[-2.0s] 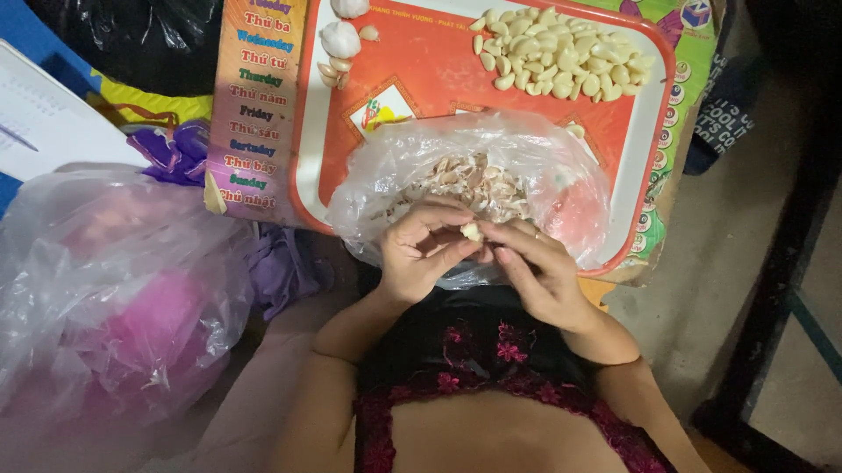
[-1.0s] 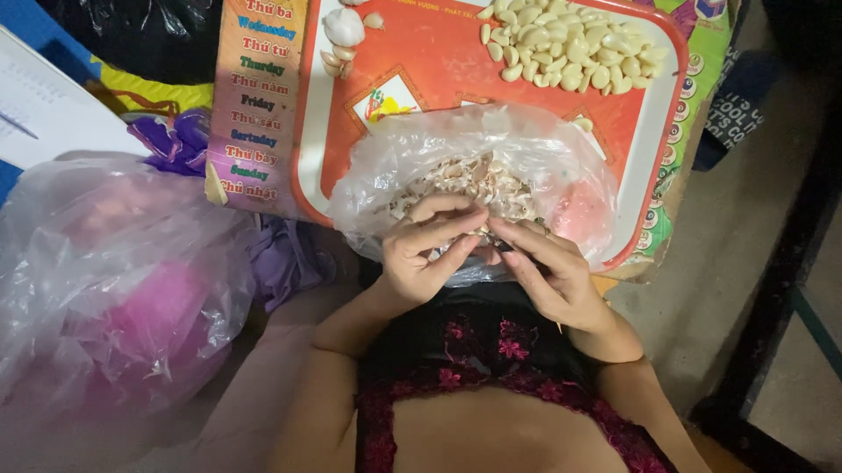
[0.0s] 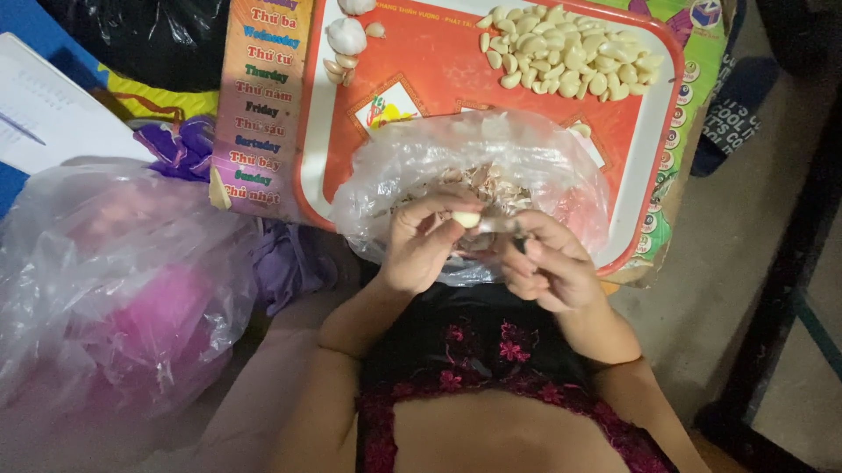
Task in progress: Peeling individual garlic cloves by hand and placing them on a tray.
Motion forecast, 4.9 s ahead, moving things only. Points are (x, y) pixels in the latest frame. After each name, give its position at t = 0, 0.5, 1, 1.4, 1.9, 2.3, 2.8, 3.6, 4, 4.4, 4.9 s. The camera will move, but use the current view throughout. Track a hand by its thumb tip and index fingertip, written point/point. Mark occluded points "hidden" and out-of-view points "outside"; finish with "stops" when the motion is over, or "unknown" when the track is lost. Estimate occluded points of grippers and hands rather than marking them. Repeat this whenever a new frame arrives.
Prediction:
pale garlic clove: (466, 218) (468, 221) (475, 231) (474, 243) (470, 245) (472, 247) (477, 253) (468, 232) (465, 228) (466, 224) (481, 231)
small black-handled knife: (518, 242) (519, 232) (514, 250) (492, 263) (494, 264) (496, 264) (502, 262) (506, 246) (513, 229) (533, 231) (524, 242)
left hand: (460, 222)/(471, 201) (464, 238)/(463, 218) (468, 249)/(467, 233) (476, 261)/(465, 243) (476, 256)/(470, 257) (478, 258)/(470, 257) (479, 259)/(472, 243) (460, 235)/(466, 208) (453, 228)/(468, 206) (454, 226)/(467, 203) (469, 228)/(478, 212)
right hand: (530, 249)/(512, 220) (497, 233)/(493, 210) (523, 261)/(510, 219) (509, 271)/(488, 244) (503, 269)/(480, 247) (509, 265)/(483, 246) (516, 264)/(489, 245) (518, 250)/(499, 226) (523, 233)/(503, 209) (499, 224)/(509, 221) (496, 232)/(493, 231)

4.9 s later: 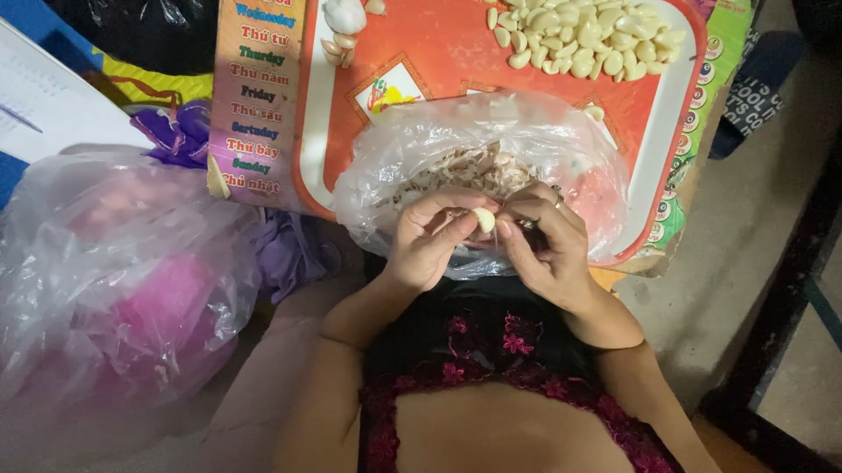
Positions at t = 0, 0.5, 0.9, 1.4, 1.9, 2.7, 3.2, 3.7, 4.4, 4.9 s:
pale garlic clove: (484, 219) (476, 216) (486, 227) (470, 225) (484, 226) outside hidden hidden hidden hidden
small black-handled knife: (530, 231) (546, 226) (546, 236) (548, 238) (546, 233) (511, 218) (512, 224) (508, 225) hidden hidden
left hand: (472, 216)/(481, 199) (464, 218)/(472, 198) (481, 229)/(488, 208) (460, 213)/(475, 202) (476, 219)/(485, 199) outside outside outside (641, 301)/(727, 236) (473, 129)/(497, 101)
right hand: (501, 221)/(497, 219) (514, 209)/(514, 191) (507, 217)/(508, 210) (511, 233)/(506, 224) (516, 224)/(505, 226) (500, 231)/(493, 206) (508, 233)/(490, 206) (503, 238)/(487, 205) (523, 254)/(507, 230) (548, 220)/(550, 228)

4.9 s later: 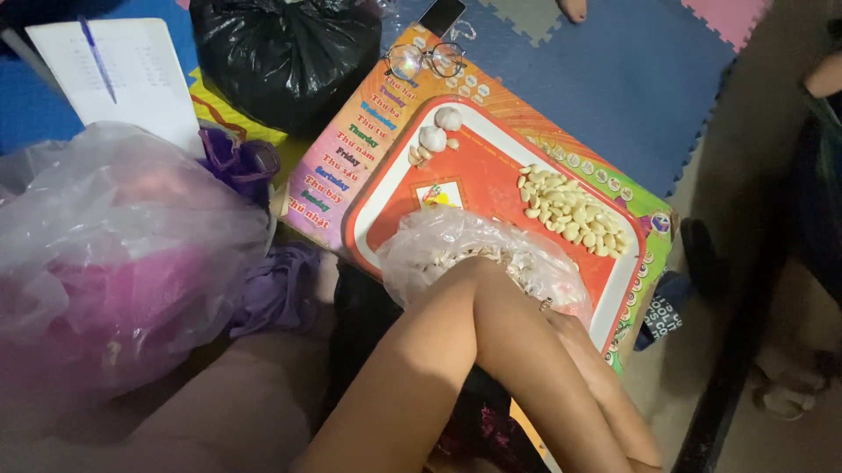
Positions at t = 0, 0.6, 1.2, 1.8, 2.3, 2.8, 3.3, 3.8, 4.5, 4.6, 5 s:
small black-handled knife: hidden hidden (535, 312) (544, 324) (529, 321) (523, 313) (526, 322) (517, 319) (513, 308) stops
garlic clove: (453, 143) (453, 143) hidden hidden (520, 302) (516, 302) (509, 300) (490, 295) (488, 291) (489, 293) (498, 294)
left hand: (498, 246)/(521, 234) (524, 187)/(548, 185) (455, 151)/(460, 152) (506, 252)/(513, 251) (520, 306)/(529, 288) (514, 302)/(526, 287) (511, 300)/(520, 287) (497, 297)/(502, 281) (491, 288)/(490, 277) (494, 291)/(492, 279) (505, 295)/(501, 285)
right hand: (537, 330)/(540, 336) (525, 318)/(517, 315) (528, 322)/(517, 293) (542, 330)/(539, 297) (532, 328)/(524, 300) (531, 320)/(521, 293) (530, 323)/(519, 296) (521, 320)/(510, 293) (516, 314)/(508, 282) (521, 315)/(513, 284) (521, 321)/(511, 291)

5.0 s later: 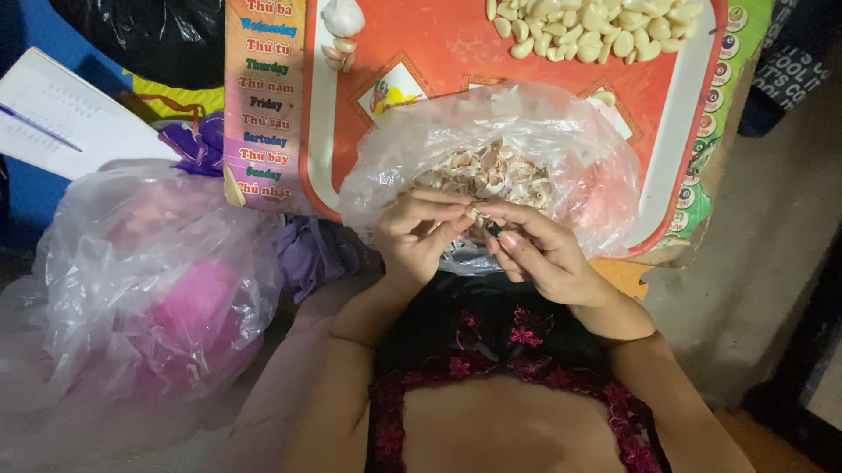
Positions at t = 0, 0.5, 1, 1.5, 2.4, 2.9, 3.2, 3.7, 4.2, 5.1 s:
small black-handled knife: (493, 229) (501, 232) (516, 224) (505, 211) (497, 233) (505, 233) (509, 236) (515, 234) (494, 250) (493, 246)
garlic clove: (471, 214) (474, 211) (450, 200) (470, 215) (478, 218) (479, 221) (476, 212) (465, 219) stops
left hand: (474, 217)/(463, 208) (472, 214)/(469, 199) (447, 206)/(452, 181) (471, 219)/(467, 196) (482, 226)/(470, 204) (485, 231)/(473, 212) (472, 218)/(474, 200) (466, 230)/(463, 202) (462, 230)/(456, 210) (465, 236)/(456, 213)
right hand: (510, 237)/(483, 206) (512, 234)/(485, 204) (527, 228)/(502, 193) (516, 223)/(496, 187) (509, 244)/(489, 210) (520, 240)/(493, 217) (518, 236)/(493, 208) (527, 238)/(504, 209) (498, 261)/(484, 224) (500, 254)/(478, 221)

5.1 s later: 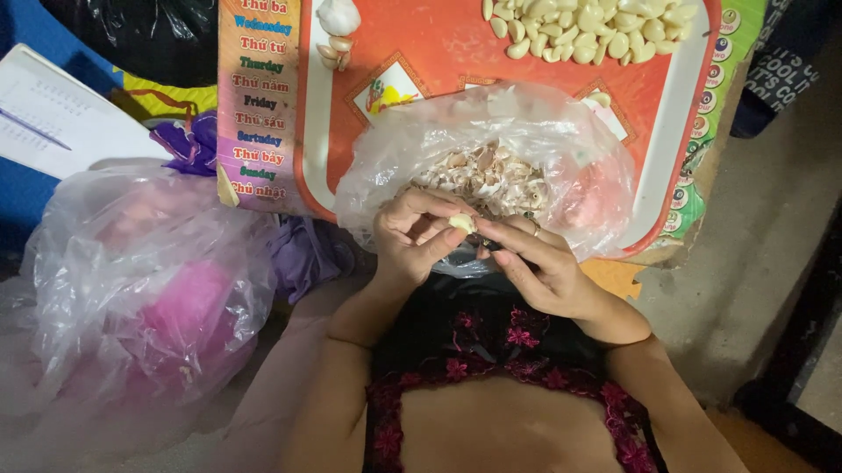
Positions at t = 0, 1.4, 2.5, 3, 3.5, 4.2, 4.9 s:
small black-handled knife: (491, 244) (503, 240) (522, 224) (522, 217) (513, 236) (511, 242) (522, 239)
garlic clove: (462, 223) (472, 214) (477, 233) (483, 218) (478, 224) stops
left hand: (463, 234)/(454, 212) (466, 223)/(460, 202) (469, 236)/(486, 216) (488, 223)/(494, 203) (481, 233)/(481, 211) (489, 237)/(487, 208) (470, 232)/(468, 214)
right hand: (497, 252)/(475, 220) (513, 252)/(493, 222) (530, 231)/(507, 203) (537, 221)/(513, 184) (525, 242)/(505, 201) (525, 246)/(498, 220) (539, 250)/(513, 219)

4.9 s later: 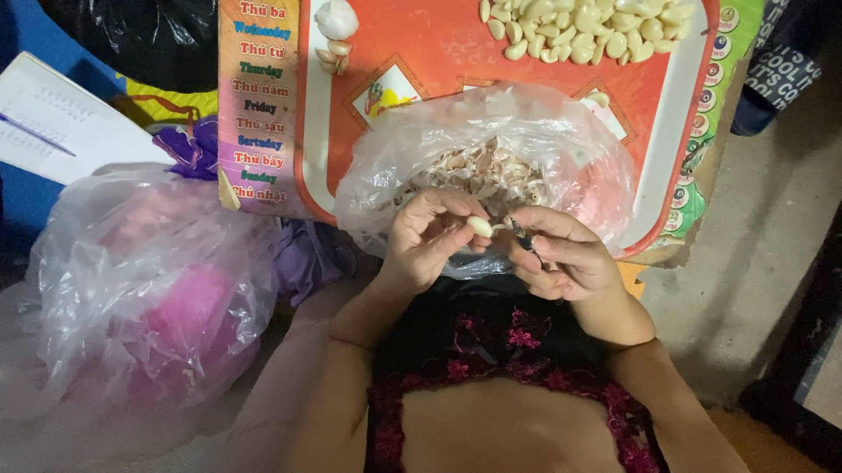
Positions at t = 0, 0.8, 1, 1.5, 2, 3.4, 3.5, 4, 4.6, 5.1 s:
small black-handled knife: (522, 238) (509, 237) (511, 234) (515, 246) (506, 240) (515, 243) (515, 242) (525, 241) (510, 256) hidden
garlic clove: (480, 226) (485, 221) (485, 222) (478, 222) (481, 224) (484, 229) (487, 230) (490, 240) (484, 243) (480, 245)
left hand: (470, 231)/(467, 213) (484, 229)/(476, 227) (485, 231)/(473, 225) (464, 232)/(453, 212) (471, 234)/(460, 212) (474, 231)/(471, 201) (476, 233)/(473, 203) (476, 239)/(479, 212) (474, 244)/(477, 206) (475, 244)/(481, 202)
right hand: (539, 248)/(513, 218) (513, 244)/(493, 214) (517, 243)/(495, 217) (527, 251)/(506, 208) (516, 247)/(495, 221) (521, 247)/(498, 222) (523, 248)/(500, 222) (536, 248)/(512, 217) (520, 260)/(494, 231) (516, 265)/(491, 250)

